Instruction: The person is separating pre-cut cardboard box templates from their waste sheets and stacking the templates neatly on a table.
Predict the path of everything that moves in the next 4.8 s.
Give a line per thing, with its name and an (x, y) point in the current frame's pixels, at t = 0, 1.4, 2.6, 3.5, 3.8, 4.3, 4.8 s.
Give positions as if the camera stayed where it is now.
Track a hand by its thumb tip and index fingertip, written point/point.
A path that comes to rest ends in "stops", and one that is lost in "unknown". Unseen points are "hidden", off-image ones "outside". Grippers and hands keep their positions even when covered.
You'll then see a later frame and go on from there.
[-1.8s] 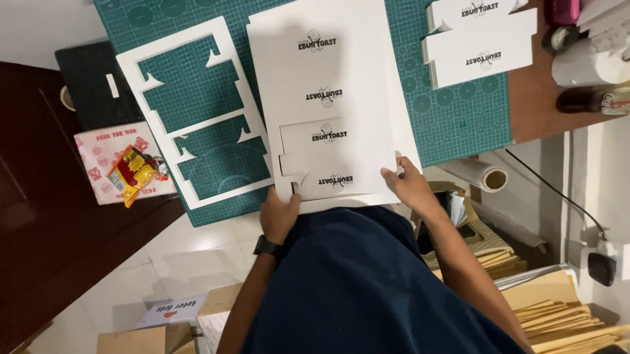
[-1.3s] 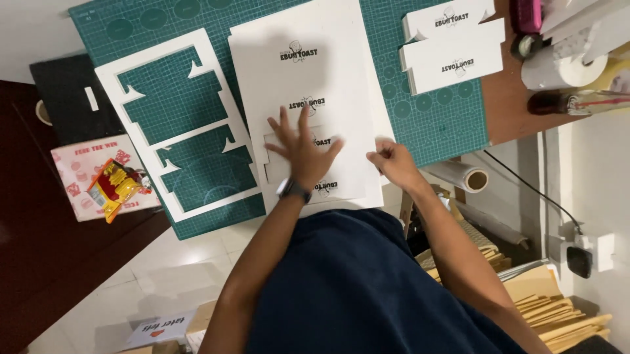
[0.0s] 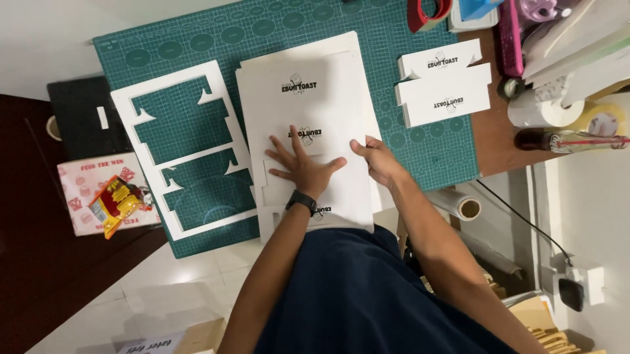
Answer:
left hand: (345, 161)/(289, 126) (352, 175)/(308, 131) (361, 189)/(323, 140) (357, 219)/(343, 157) (360, 219)/(343, 157) (356, 219)/(340, 157) (356, 211)/(339, 158)
right hand: (353, 142)/(351, 141) (356, 183)/(362, 172) (361, 203)/(371, 204) (375, 205)/(368, 206) (370, 202)/(363, 209) (350, 194)/(361, 201) (349, 199)/(362, 208)

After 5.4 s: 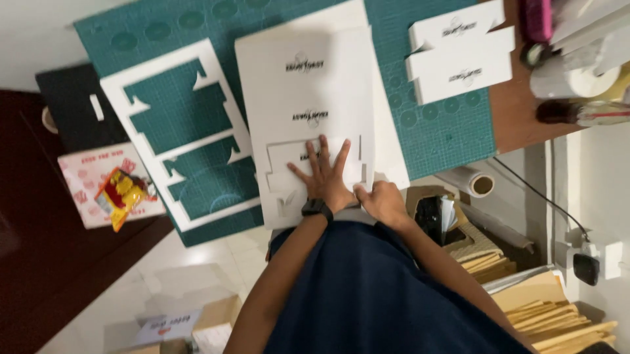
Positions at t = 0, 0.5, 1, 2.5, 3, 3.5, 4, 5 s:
white printed cardboard sheet with die-cut outlines: (310, 128) (312, 125) (311, 123) (313, 122) (318, 116) (316, 128) stops
white Ebun Toast box template: (315, 175) (315, 175) (315, 175) (321, 173) (417, 181) (451, 158) (391, 175) (467, 49)
left hand: (356, 193)/(347, 140) (357, 201)/(347, 141) (340, 221)/(336, 210) (344, 201)/(337, 186) (364, 212)/(355, 192) (365, 176)/(357, 162) (381, 189)/(358, 177) (327, 193)/(313, 175)
right hand: (356, 187)/(371, 199) (355, 175)/(362, 195) (400, 164)/(361, 187) (355, 195)/(356, 190) (449, 201)/(457, 195) (493, 204)/(497, 189) (444, 184)/(466, 123) (484, 70)/(475, 88)

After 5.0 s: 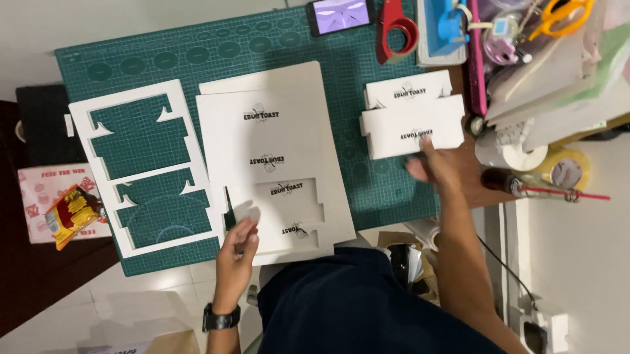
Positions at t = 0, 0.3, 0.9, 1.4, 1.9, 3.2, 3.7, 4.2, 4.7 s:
black smartphone: (340, 15) (340, 15) (340, 12) (341, 12) outside (340, 6) stops
left hand: (256, 238)/(249, 218) (241, 232)/(242, 222) (307, 27)/(299, 17) (315, 24)/(308, 15) (315, 20)/outside (283, 244)/(285, 241) (277, 256)/(285, 245) (283, 262)/(286, 247) (284, 266)/(285, 251)
right hand: (422, 137)/(418, 151) (405, 96)/(405, 97) (357, 10)/outside (359, 4)/outside outside (388, 161)/(390, 152) (388, 203)/(390, 195) (391, 207)/(395, 196) (387, 207)/(387, 198)

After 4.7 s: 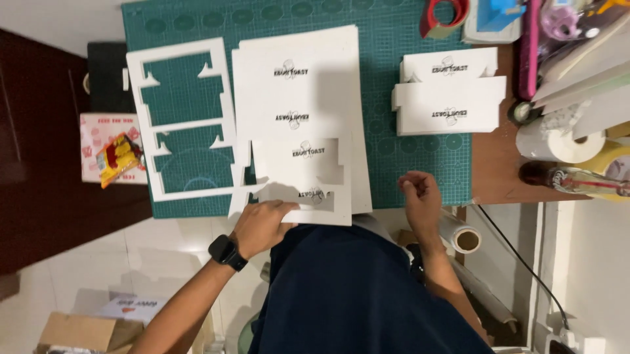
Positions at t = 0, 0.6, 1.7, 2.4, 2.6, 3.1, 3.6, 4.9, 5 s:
white printed cardboard sheet with die-cut outlines: (292, 133) (227, 29) (267, 120) (276, 129) (277, 126) (277, 126) (277, 126) (296, 130) (290, 128)
left hand: (293, 222)/(297, 209) (191, 39)/(193, 33) (172, 46)/(201, 52) (161, 80)/(176, 66) (159, 90)/(177, 79) (174, 98)/(191, 89) (163, 102)/(176, 94) (249, 188)/(243, 170) (252, 196)/(231, 170)
right hand: (407, 182)/(408, 174) (376, 186)/(376, 178) (324, 153)/(331, 159) (316, 152)/(328, 134) (216, 194)/(219, 165) (198, 196)/(206, 178) (208, 205)/(215, 187) (293, 164)/(295, 162) (313, 168)/(319, 150)

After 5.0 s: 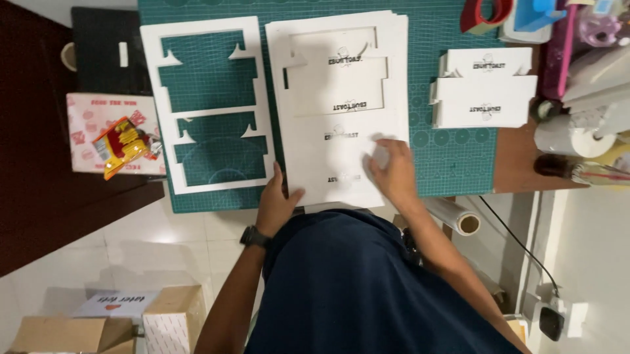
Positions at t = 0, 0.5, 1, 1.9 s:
left hand: (304, 189)/(275, 161) (303, 206)/(283, 176) (306, 193)/(279, 171) (302, 156)/(291, 160)
right hand: (369, 161)/(376, 143) (387, 197)/(382, 155) (376, 193)/(394, 149) (323, 158)/(326, 166)

